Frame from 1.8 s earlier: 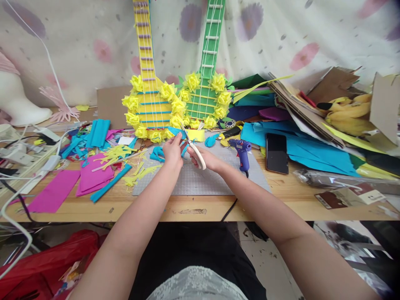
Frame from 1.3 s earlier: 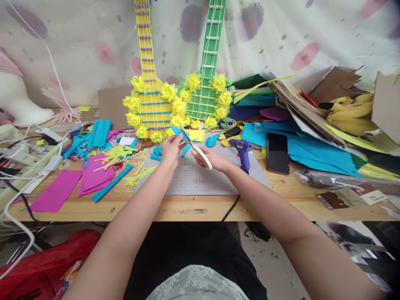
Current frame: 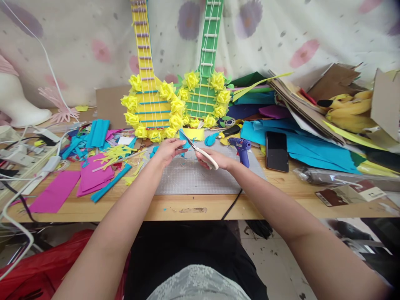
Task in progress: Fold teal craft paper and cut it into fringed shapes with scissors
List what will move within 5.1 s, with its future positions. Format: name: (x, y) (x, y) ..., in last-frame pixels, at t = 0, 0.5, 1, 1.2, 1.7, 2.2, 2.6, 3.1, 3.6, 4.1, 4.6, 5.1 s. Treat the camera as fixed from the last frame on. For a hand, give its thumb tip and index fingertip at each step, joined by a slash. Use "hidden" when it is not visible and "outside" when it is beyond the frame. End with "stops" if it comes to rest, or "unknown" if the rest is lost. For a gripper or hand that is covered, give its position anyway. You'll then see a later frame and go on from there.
white-handled scissors: (199, 151) (199, 152) (198, 152) (197, 149) (199, 136) (197, 144) (195, 151) (197, 151) (197, 151) (202, 135) (195, 139) (191, 144)
folded teal paper piece: (184, 140) (184, 142) (185, 143) (185, 145) (183, 142) (179, 143) (183, 145) (184, 145) (184, 145) (184, 144) (186, 148) (188, 149)
left hand: (188, 142)/(184, 142) (187, 143)/(184, 144) (188, 146)/(185, 146) (188, 145)/(184, 146) (185, 141)/(178, 147) (183, 144)/(178, 146) (187, 145)/(182, 147) (188, 145)/(182, 148) (189, 145)/(182, 148) (189, 143)/(183, 148) (192, 150)/(190, 147) (197, 163)/(191, 159)
right hand: (194, 154)/(201, 160) (193, 157)/(201, 160) (191, 155)/(200, 159) (190, 155)/(199, 158) (180, 145)/(191, 143) unknown

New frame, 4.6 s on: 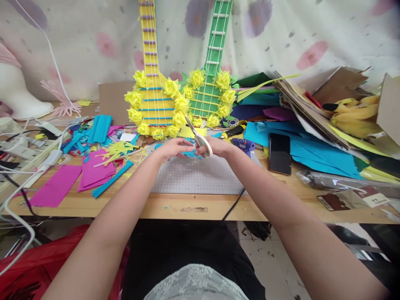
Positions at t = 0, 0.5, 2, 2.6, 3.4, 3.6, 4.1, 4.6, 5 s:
white-handled scissors: (198, 138) (194, 143) (202, 151) (202, 151) (205, 137) (200, 140) (198, 142) (199, 140) (196, 155)
folded teal paper piece: (189, 147) (190, 148) (188, 141) (186, 143) (192, 153) (191, 153) (192, 156) (189, 152) (182, 145)
left hand: (195, 149)/(192, 146) (199, 162)/(194, 158) (191, 134)/(187, 138) (187, 140)/(185, 141) (195, 161)/(191, 154) (195, 162)/(190, 156) (197, 164)/(192, 160) (196, 158)/(191, 157) (183, 138)/(180, 139)
right hand: (195, 154)/(197, 149) (196, 162)/(199, 154) (195, 152)/(202, 159) (197, 156)/(205, 161) (193, 154)/(200, 150) (191, 157)/(199, 150) (194, 159)/(198, 152) (191, 153)/(197, 151) (189, 162)/(199, 158)

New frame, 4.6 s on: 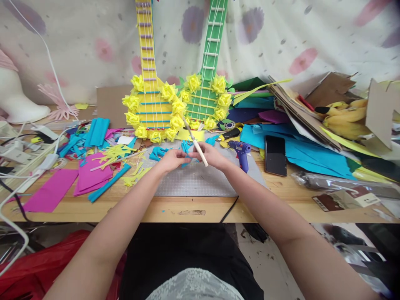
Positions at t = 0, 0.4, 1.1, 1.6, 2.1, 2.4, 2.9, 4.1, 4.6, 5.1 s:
white-handled scissors: (196, 143) (194, 158) (194, 157) (203, 142) (207, 135) (207, 136) (202, 154) (204, 156) (207, 137) (197, 139)
folded teal paper piece: (187, 155) (180, 148) (181, 147) (188, 152) (191, 150) (188, 148) (181, 145) (181, 147) (188, 151) (190, 154)
left hand: (194, 160)/(189, 159) (180, 141)/(177, 142) (181, 141)/(178, 142) (193, 150)/(188, 151) (194, 148)/(190, 148) (193, 145)/(189, 146) (187, 143)/(183, 144) (188, 146)/(184, 146) (189, 146)/(183, 147) (193, 153)/(190, 152)
right hand: (189, 156)/(195, 154) (186, 165)/(197, 161) (188, 163)/(199, 159) (190, 150)/(197, 153) (191, 144)/(201, 141) (191, 141)/(201, 143) (196, 160)/(205, 164) (198, 164)/(207, 163) (191, 150)/(199, 147) (192, 156)/(196, 148)

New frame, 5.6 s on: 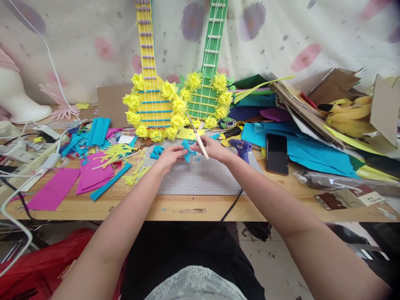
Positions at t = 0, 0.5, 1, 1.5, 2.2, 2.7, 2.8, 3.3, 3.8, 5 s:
white-handled scissors: (198, 137) (196, 156) (196, 156) (203, 159) (206, 161) stops
folded teal paper piece: (189, 152) (183, 150) (183, 149) (173, 144) (172, 148) stops
left hand: (192, 153)/(187, 151) (185, 143)/(181, 144) (185, 143)/(182, 144) (176, 141)/(170, 145) stops
right hand: (189, 152)/(197, 148) (191, 164)/(200, 157) (192, 161)/(202, 157) (208, 166)/(211, 161) (278, 162)/(276, 151) (282, 170)/(280, 163) (282, 169)/(280, 161) (285, 167)/(282, 154) (278, 164)/(277, 153) (286, 166)/(284, 158)

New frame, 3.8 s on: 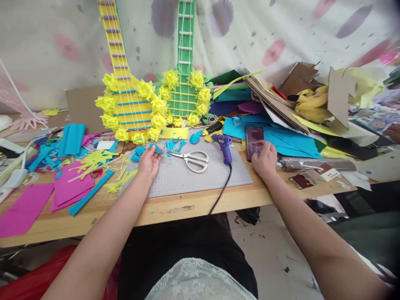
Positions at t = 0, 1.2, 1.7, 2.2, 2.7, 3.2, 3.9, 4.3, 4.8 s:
folded teal paper piece: (156, 149) (156, 148) (155, 147) (141, 146) (140, 146) (142, 150) (148, 148) (153, 150) (154, 152)
left hand: (156, 143)/(153, 147) (155, 142)/(152, 146) (153, 143)/(150, 146) (138, 143)/(137, 143) (135, 143)/(134, 141) (140, 146)/(139, 143) (149, 143)/(145, 144) (154, 145)/(149, 145) (156, 147)/(150, 146)
right hand: (257, 154)/(255, 144) (264, 155)/(262, 147) (268, 156)/(269, 146) (268, 157)/(267, 150) (266, 158)/(264, 150) (269, 159)/(265, 151) (264, 143)/(265, 132) (260, 145)/(261, 132) (263, 148)/(265, 135)

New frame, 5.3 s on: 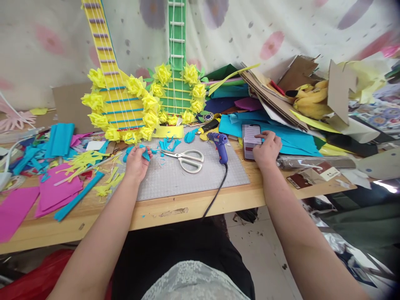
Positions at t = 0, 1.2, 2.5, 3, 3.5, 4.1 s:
folded teal paper piece: (145, 153) (145, 154) (160, 148) stops
left hand: (147, 147)/(140, 149) (145, 148)/(140, 150) (169, 151)/(163, 153) (172, 153)/(168, 154) (167, 152)/(163, 153) (165, 148)/(160, 148)
right hand: (258, 148)/(259, 135) (264, 150)/(263, 138) (163, 153)/(162, 145) (167, 150)/(168, 145) (165, 146)/(168, 137) (165, 147)/(167, 138)

